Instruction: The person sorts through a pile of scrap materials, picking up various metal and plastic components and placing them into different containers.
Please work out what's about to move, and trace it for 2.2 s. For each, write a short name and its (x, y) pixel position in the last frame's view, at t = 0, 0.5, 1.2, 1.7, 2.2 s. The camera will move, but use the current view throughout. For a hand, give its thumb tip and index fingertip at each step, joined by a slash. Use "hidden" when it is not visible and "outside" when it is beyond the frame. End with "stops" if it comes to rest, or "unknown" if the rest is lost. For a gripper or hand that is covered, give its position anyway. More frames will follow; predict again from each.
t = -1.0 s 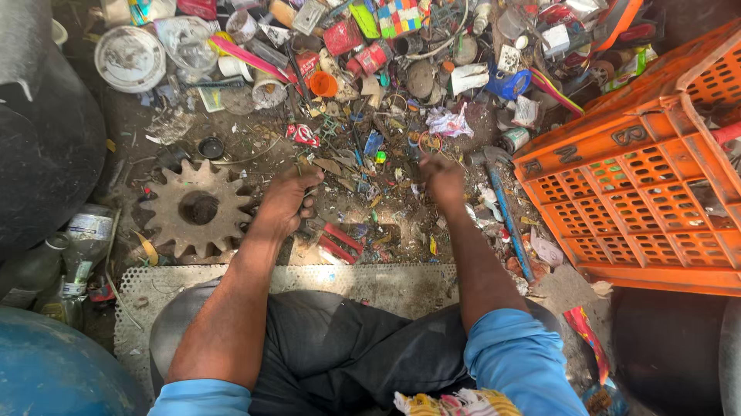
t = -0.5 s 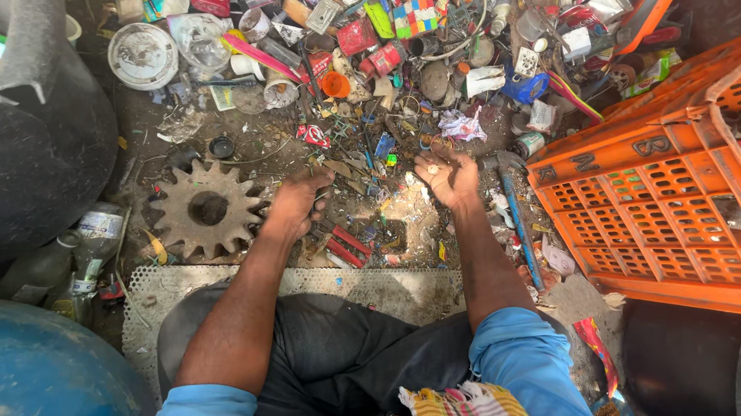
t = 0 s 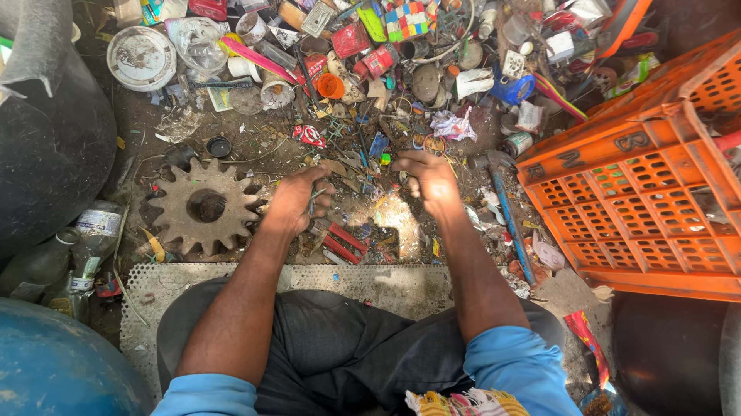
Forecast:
small green-yellow plastic piece: (386, 158) (386, 158) (460, 140) (473, 165) hidden
right hand: (403, 163)/(399, 156) (391, 167)/(395, 160) (471, 132)/(456, 132) (467, 178)/(457, 166) (474, 156)/(469, 153)

